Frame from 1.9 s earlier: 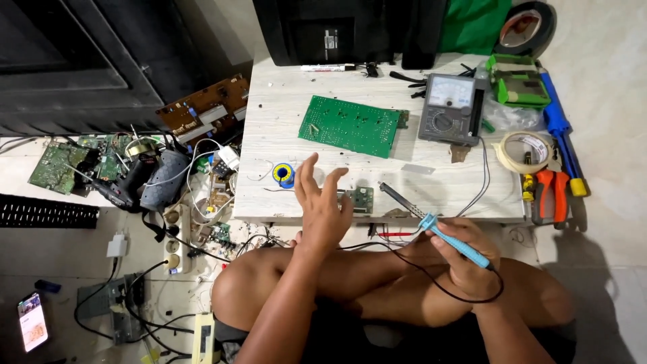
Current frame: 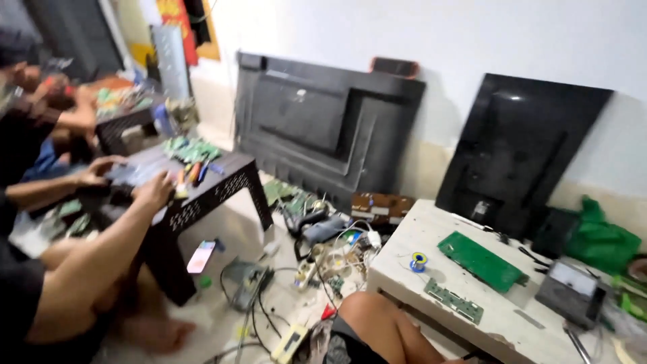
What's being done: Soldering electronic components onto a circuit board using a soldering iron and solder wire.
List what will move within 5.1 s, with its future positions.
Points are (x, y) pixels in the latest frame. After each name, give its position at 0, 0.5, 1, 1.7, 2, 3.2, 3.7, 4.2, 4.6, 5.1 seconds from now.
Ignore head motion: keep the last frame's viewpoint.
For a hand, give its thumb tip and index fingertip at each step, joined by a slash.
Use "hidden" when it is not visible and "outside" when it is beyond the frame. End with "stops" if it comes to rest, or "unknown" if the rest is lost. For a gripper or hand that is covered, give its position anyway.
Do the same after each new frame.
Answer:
blue-handled soldering iron: hidden hidden outside outside outside (513, 357) (511, 357) (510, 356) (509, 354) (516, 358)
small narrow green circuit board: (454, 301) (454, 301) (454, 301) (449, 294) (449, 293) (448, 283) (448, 281) stops
left hand: (196, 267)/(214, 252) (142, 181)/(171, 165) outside (444, 312)/(452, 289) (441, 302)/(448, 295) (445, 308)/(454, 292) stops

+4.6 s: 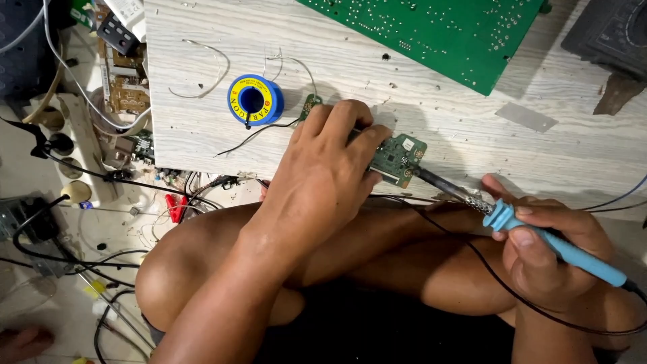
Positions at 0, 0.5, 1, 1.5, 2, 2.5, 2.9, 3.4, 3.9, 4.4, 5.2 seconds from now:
blue-handled soldering iron: (504, 216) (519, 216) (542, 218) (558, 211) (566, 212) (549, 214) (565, 253) (538, 247) (512, 241) (507, 237) (504, 234)
small narrow green circuit board: (364, 142) (364, 142) (362, 163) (353, 283) (353, 283) (353, 283) (353, 283) (336, 254) (333, 189) (332, 173) (336, 173)
left hand: (373, 173)/(383, 128) (374, 174)/(382, 128) (371, 181)/(381, 134) (445, 225)/(499, 211) (445, 209)/(509, 194) (459, 242)/(433, 236) (358, 186)/(349, 143) (367, 192)/(340, 198) (363, 196)/(367, 165) stops
right hand: (525, 233)/(526, 223) (543, 229)/(544, 220) (579, 239)/(573, 229) (608, 212)/(577, 223) (615, 217)/(583, 225) (586, 230)/(581, 216) (592, 286)/(597, 272) (559, 267)/(565, 256) (533, 255)/(538, 246) (528, 253)/(535, 242) (527, 250)/(530, 238)

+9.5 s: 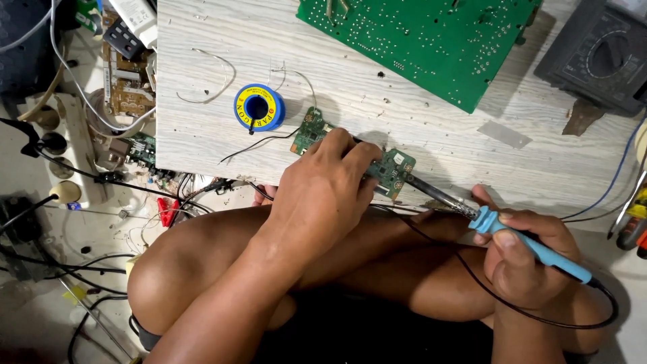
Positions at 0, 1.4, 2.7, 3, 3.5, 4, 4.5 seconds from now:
blue-handled soldering iron: (488, 221) (488, 223) (501, 222) (570, 265) (562, 237) (544, 243) (536, 249)
small narrow green circuit board: (353, 153) (352, 153) (352, 153) (353, 159) (351, 184) (349, 214) (349, 214)
left hand: (367, 181)/(373, 152) (367, 181)/(371, 151) (367, 180)/(371, 151) (367, 181)/(370, 154) (405, 218)/(385, 210) (444, 263)/(491, 267) (399, 229)/(373, 229)
right hand: (509, 235)/(512, 226) (510, 237)/(514, 229) (526, 236)/(528, 228) (598, 304)/(599, 275) (608, 253)/(590, 248) (587, 249)/(556, 258) (578, 258)/(554, 254)

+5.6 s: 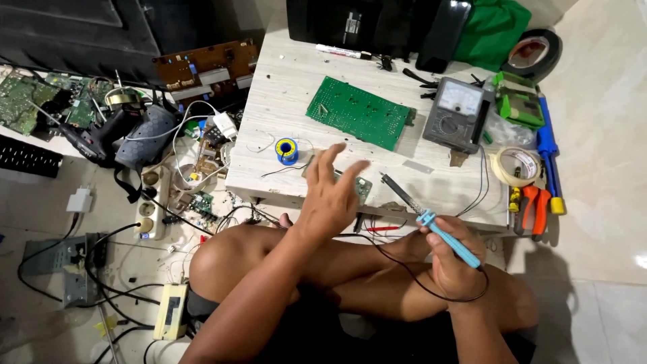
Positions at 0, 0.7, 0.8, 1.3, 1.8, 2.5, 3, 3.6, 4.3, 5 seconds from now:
blue-handled soldering iron: (429, 220) (462, 210) (438, 219) (419, 220) (412, 215) (409, 218) (409, 217) (407, 216) (409, 216) (405, 213)
small narrow green circuit board: (338, 180) (324, 182) (326, 184) (330, 169) (325, 167) stops
left hand: (348, 188)/(364, 163) (331, 197)/(339, 179) (333, 196)/(341, 185) (332, 178)/(337, 172) (330, 179)/(332, 180) (332, 181)/(334, 169) stops
right hand: (431, 241)/(438, 223) (479, 237)/(468, 228) (443, 231)/(454, 220) (427, 228)/(434, 217) (423, 223)/(423, 213) (421, 224)/(421, 216) (420, 224)/(420, 217) (418, 222)/(419, 214) (421, 222)/(421, 214) (416, 217)/(418, 213)

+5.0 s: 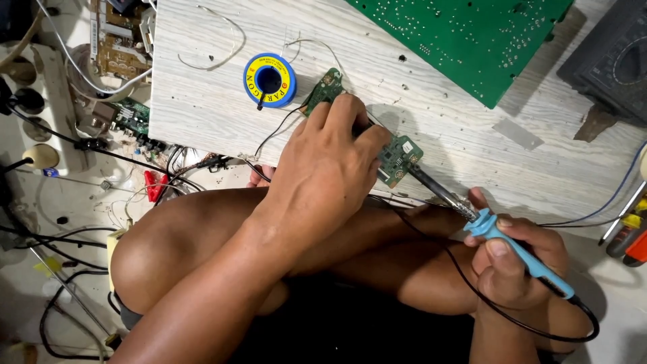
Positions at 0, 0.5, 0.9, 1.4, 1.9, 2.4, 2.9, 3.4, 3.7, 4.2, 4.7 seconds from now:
blue-handled soldering iron: (484, 224) (484, 224) (488, 224) (483, 224) (483, 224) (482, 224) (483, 224) (481, 222) (481, 222) (517, 229) (567, 292)
small narrow green circuit board: (362, 128) (361, 128) (360, 128) (360, 128) (360, 127) (360, 127) (359, 127) (359, 126) (359, 127) (364, 125) (365, 152)
left hand: (368, 152)/(380, 132) (367, 150)/(377, 134) (366, 151)/(376, 133) (366, 151)/(377, 134) (366, 151)/(376, 132) (365, 151)/(376, 132) (365, 152)/(378, 130) (363, 153)/(376, 131) (364, 153)/(376, 131) (370, 152)/(382, 132) (382, 181)/(396, 157)
right hand: (504, 244)/(509, 232) (503, 243)/(507, 232) (507, 243)/(512, 232) (504, 243)/(507, 231) (503, 243)/(506, 231) (503, 243)/(506, 230) (503, 241)/(507, 230) (502, 242)/(504, 229) (501, 241)/(505, 229) (542, 255)/(550, 236) (595, 295)/(594, 282)

